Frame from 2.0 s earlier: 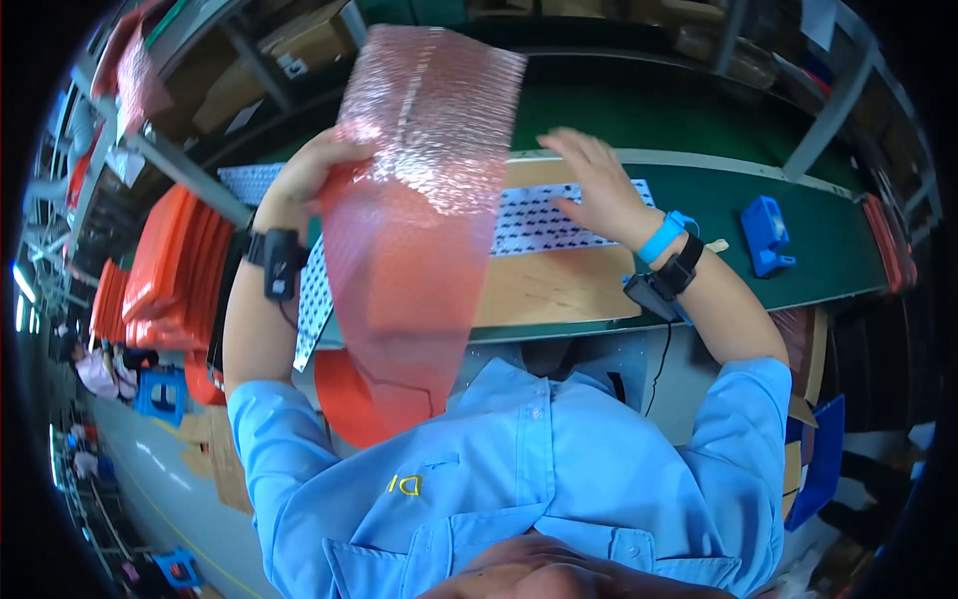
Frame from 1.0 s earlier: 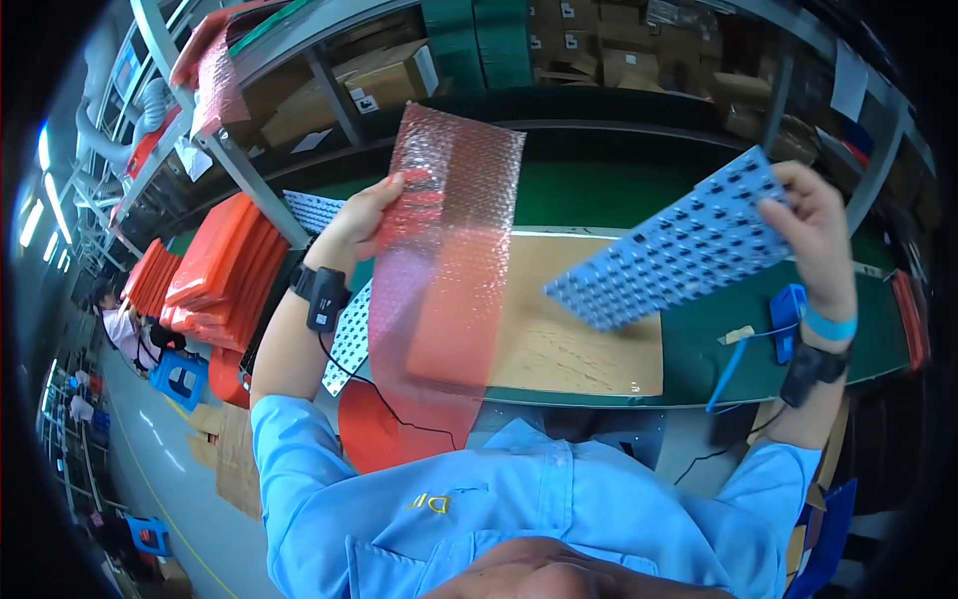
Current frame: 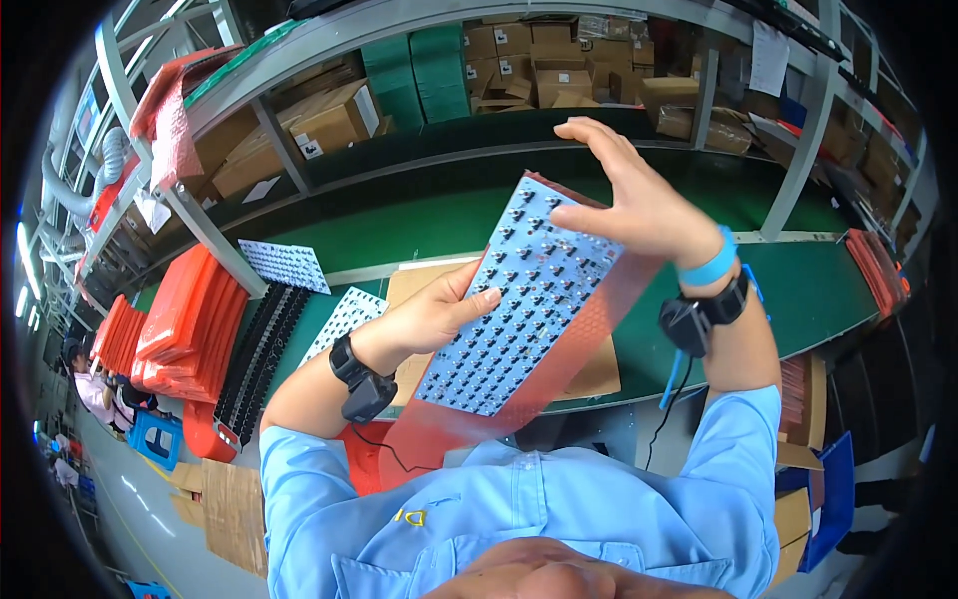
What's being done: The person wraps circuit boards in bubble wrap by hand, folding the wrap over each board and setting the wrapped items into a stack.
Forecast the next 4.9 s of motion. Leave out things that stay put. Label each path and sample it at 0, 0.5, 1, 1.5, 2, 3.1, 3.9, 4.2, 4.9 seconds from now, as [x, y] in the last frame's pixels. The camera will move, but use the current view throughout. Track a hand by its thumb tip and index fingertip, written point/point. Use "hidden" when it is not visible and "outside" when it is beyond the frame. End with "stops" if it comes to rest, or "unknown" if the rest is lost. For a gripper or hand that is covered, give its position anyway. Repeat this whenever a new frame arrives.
pink bubble wrap: [539, 367] [499, 381] [515, 356] [534, 325] [507, 349] [498, 345] [521, 340] [511, 378] [511, 378]
white keyboard circuit board: [516, 297] [589, 239] [621, 200] [616, 167] [518, 298] [507, 307] [520, 300] [516, 316] hidden
white keyboard circuit board: [284, 265] [284, 265] [284, 265] [284, 265] [284, 265] [281, 267] [468, 262] [474, 285] [505, 309]
left hand: [501, 288]/[521, 256] [441, 388]/[463, 366] [411, 436]/[421, 429] [390, 458]/[392, 460] [431, 491]/[439, 486] [299, 246]/[288, 260] [422, 329]/[470, 319] [433, 344]/[478, 332] [451, 344]/[451, 325]
right hand: [562, 200]/[563, 159] [664, 157]/[644, 151] [690, 104]/[672, 96] [658, 91]/[646, 82] [484, 379]/[489, 362] [468, 416]/[477, 368] [493, 420]/[484, 383] [541, 208]/[550, 185] [537, 234]/[538, 233]

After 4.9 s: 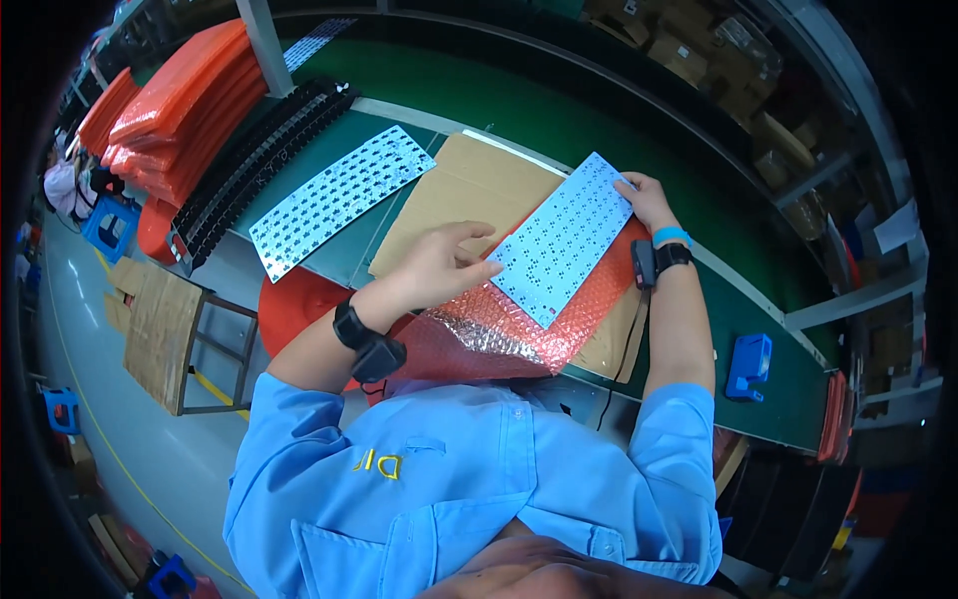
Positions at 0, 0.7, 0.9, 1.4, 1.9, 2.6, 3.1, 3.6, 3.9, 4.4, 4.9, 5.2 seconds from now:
pink bubble wrap: [531, 329] [541, 330] [540, 333] [555, 321] [591, 272] [533, 291] [556, 262] [573, 260] [571, 261] [562, 337] [566, 336] [569, 333]
white keyboard circuit board: [563, 240] [554, 245] [555, 245] [663, 200] [699, 166] [575, 231] [588, 232] [587, 231] [593, 232] hidden hidden hidden
white keyboard circuit board: [317, 40] [317, 40] [317, 40] [317, 40] [317, 40] [317, 40] [403, 47] [437, 38] [586, 64] [590, 252] [572, 253] [569, 250]
left hand: [498, 251]/[496, 224] [478, 286]/[481, 259] [479, 285]/[482, 259] [487, 314]/[497, 271] [371, 335]/[377, 336] [384, 397]/[386, 393] [392, 86]/[376, 79] [421, 72]/[383, 50] [484, 96]/[479, 95] [504, 314]/[489, 240] [489, 297]/[488, 261] [489, 294]/[488, 260]
right hand: [616, 179]/[614, 178] [614, 192]/[625, 187] [611, 193]/[619, 187] [769, 163]/[752, 118] [740, 157]/[739, 126] [491, 299]/[517, 269] [486, 304]/[513, 274] [476, 311]/[503, 278] [514, 277]/[522, 254] [648, 199]/[664, 194] [627, 207]/[648, 200] [615, 184]/[624, 184]

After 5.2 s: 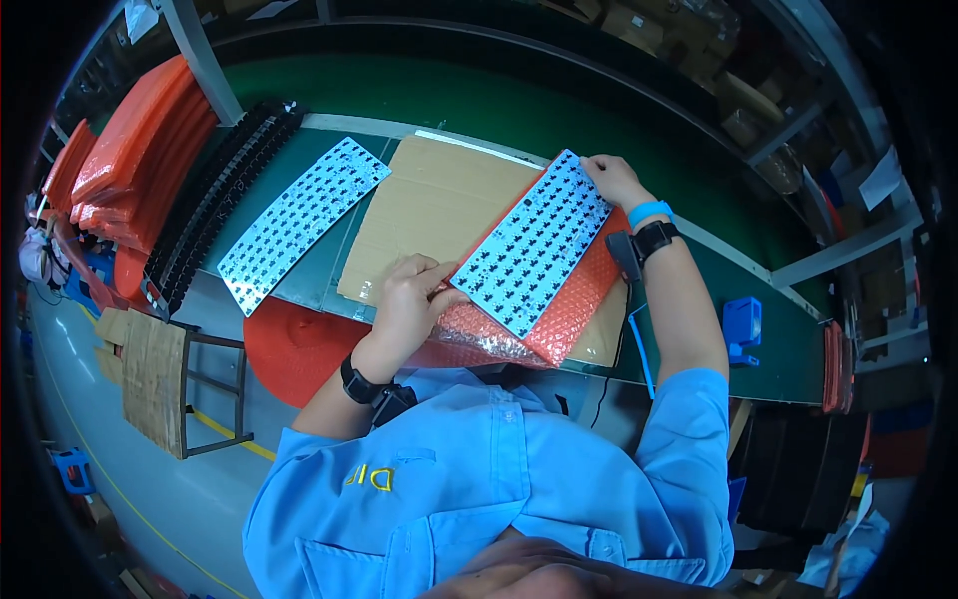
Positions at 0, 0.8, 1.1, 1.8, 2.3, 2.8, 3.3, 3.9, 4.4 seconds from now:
pink bubble wrap: [551, 322] [521, 313] [527, 317] [527, 311] [542, 267] [495, 287] [489, 290] [493, 280] [512, 314]
white keyboard circuit board: [533, 244] [544, 325] [572, 329] [692, 241] [688, 176] [509, 191] [541, 210] [539, 211] [549, 258]
white keyboard circuit board: [301, 220] [301, 220] [301, 220] [301, 220] [301, 220] [301, 220] [301, 220] [309, 209] [493, 187]
left hand: [461, 297]/[455, 264] [398, 345]/[394, 333] [384, 350]/[380, 343] [359, 371]/[354, 367] [320, 337]/[330, 329] [370, 365]/[362, 353] [337, 418]/[343, 423] [276, 273]/[261, 221] [445, 297]/[418, 195]
right hand: [577, 165]/[588, 163] [636, 307]/[637, 294] [616, 317]/[623, 287] [821, 257]/[821, 186] [774, 165]/[763, 127] [533, 218]/[549, 194] [476, 276]/[491, 246] [471, 276]/[490, 244] [589, 147]/[570, 137]

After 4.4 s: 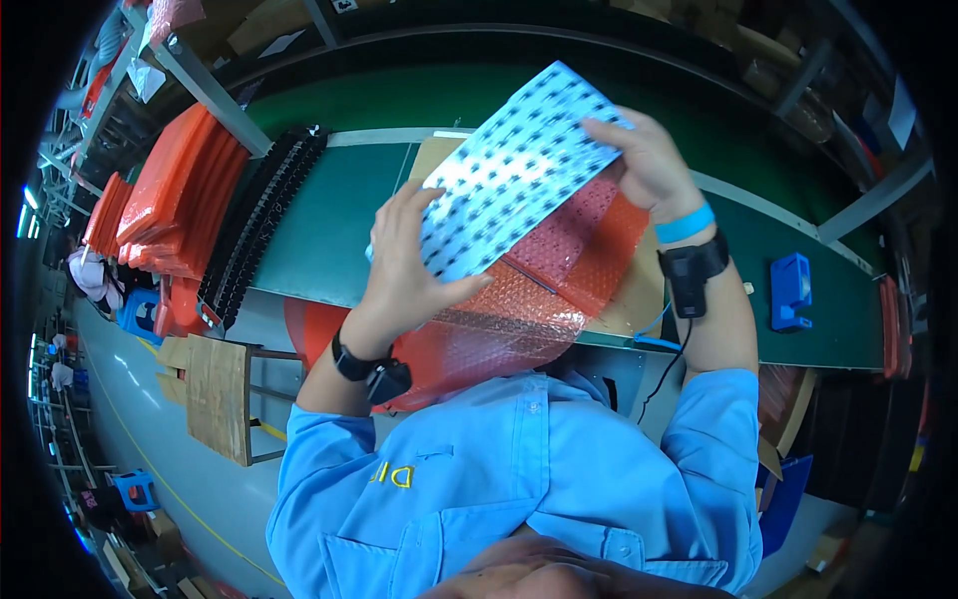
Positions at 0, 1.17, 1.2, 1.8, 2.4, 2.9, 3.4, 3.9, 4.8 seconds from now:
pink bubble wrap: [539, 292] [569, 288] [569, 289] [588, 299] [563, 302] [575, 309] [568, 244] [541, 237] [521, 284]
white keyboard circuit board: [506, 172] [564, 205] [564, 204] [602, 210] [582, 309] [600, 300] [669, 123] [690, 115] [582, 189]
left hand: [473, 283]/[432, 190] [500, 266]/[487, 228] [500, 265]/[487, 228] [493, 292]/[489, 268] [449, 340]/[444, 322] [446, 347]/[439, 325] [370, 337]/[376, 336] [319, 362]/[314, 360] [353, 433]/[359, 429]
right hand: [589, 116]/[572, 111] [596, 129]/[608, 128] [595, 127]/[606, 128] [673, 125]/[665, 108] [670, 291]/[678, 256] [717, 291]/[725, 232] [739, 102]/[739, 78] [759, 81]/[758, 66] [499, 246]/[520, 211]

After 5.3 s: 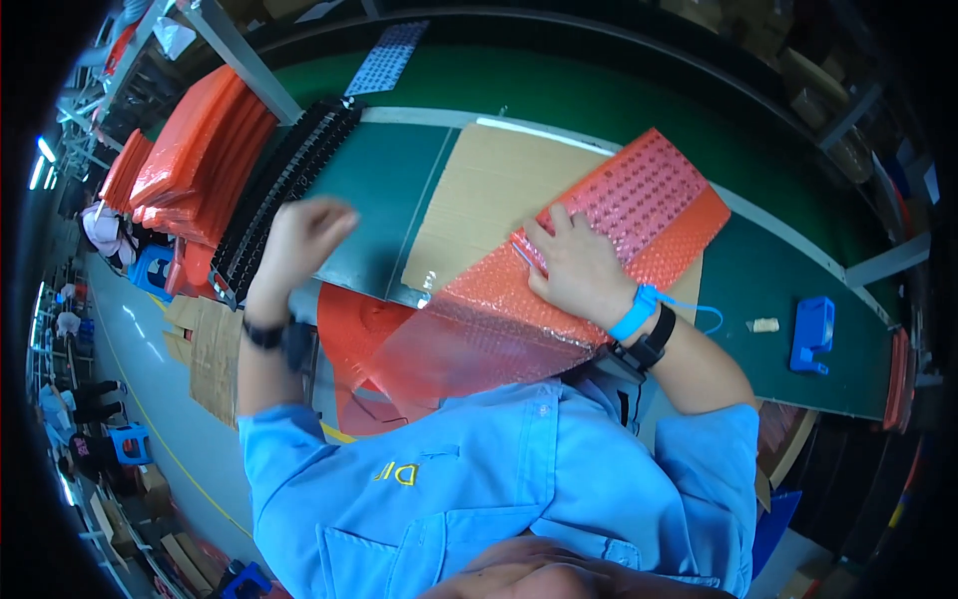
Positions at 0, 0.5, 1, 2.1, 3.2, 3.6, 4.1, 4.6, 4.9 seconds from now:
pink bubble wrap: [569, 262] [603, 235] [601, 251] [597, 293] [583, 320] [594, 320] [582, 308] [589, 292] [625, 263]
white keyboard circuit board: [386, 58] [407, 46] [568, 36] [604, 211] [629, 356] [643, 356] [606, 334] [732, 216] [770, 166]
left hand: [356, 224]/[345, 218] [413, 82]/[366, 68] [482, 84]/[481, 85] [517, 242]/[508, 219] [440, 344]/[427, 329] [436, 345]/[418, 329] [421, 312]/[412, 292] [440, 364]/[433, 354] [382, 334]/[382, 335]
right hand: [536, 270]/[533, 221] [528, 282]/[527, 241] [643, 114]/[621, 107] [657, 146]/[667, 150] [679, 349]/[701, 319] [684, 347]/[740, 336] [679, 341]/[690, 290] [864, 208]/[842, 151] [851, 144]/[844, 116]

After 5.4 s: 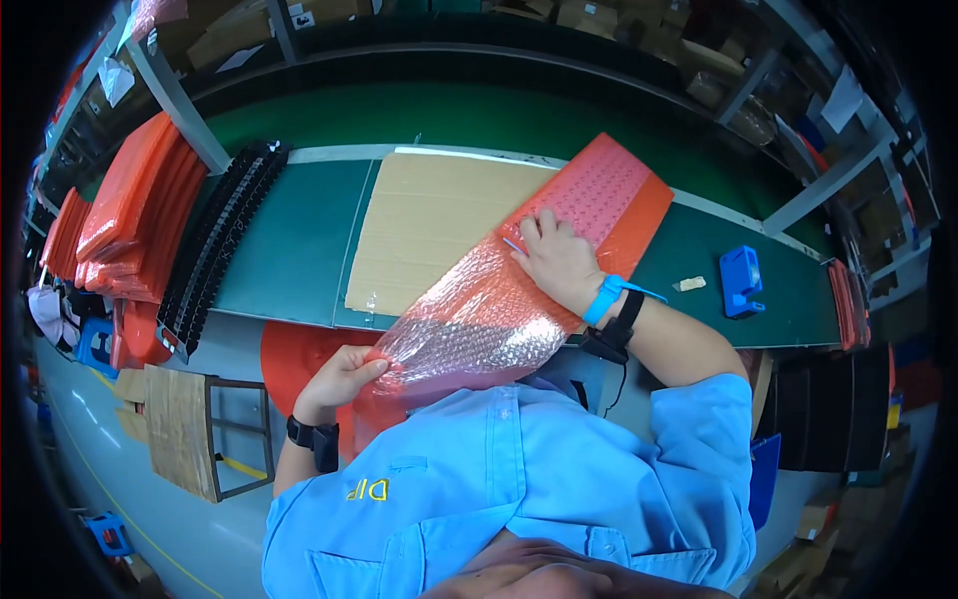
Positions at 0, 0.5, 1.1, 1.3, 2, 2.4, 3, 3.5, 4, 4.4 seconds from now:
pink bubble wrap: [539, 262] [524, 271] [523, 251] [532, 243] [537, 235] [530, 232] [530, 244] [542, 216] [548, 203] [541, 230]
white keyboard circuit board: [584, 195] [569, 185] [565, 161] [564, 154] [559, 163] [559, 163] [559, 163] [559, 163] [545, 163] [529, 213]
small cream-handled knife: [690, 283] [690, 283] [690, 283] [690, 283] [679, 257] [454, 249] [675, 275] [682, 281] stops
left hand: [386, 361]/[401, 365] [383, 391]/[394, 395] [387, 298]/[379, 290] [467, 269]/[475, 243] [463, 279]/[484, 226] [440, 306]/[488, 231] [453, 283]/[446, 222] [439, 268]/[442, 273] [374, 393]/[377, 394] [376, 375]/[375, 367]
right hand: [524, 247]/[541, 227] [504, 244]/[513, 228] [509, 216]/[510, 196] [532, 208]/[533, 189] [675, 262]/[673, 258] [461, 272]/[460, 258] [675, 301]/[676, 282] [479, 290]/[482, 234] [497, 266]/[494, 229] [484, 334]/[475, 319]

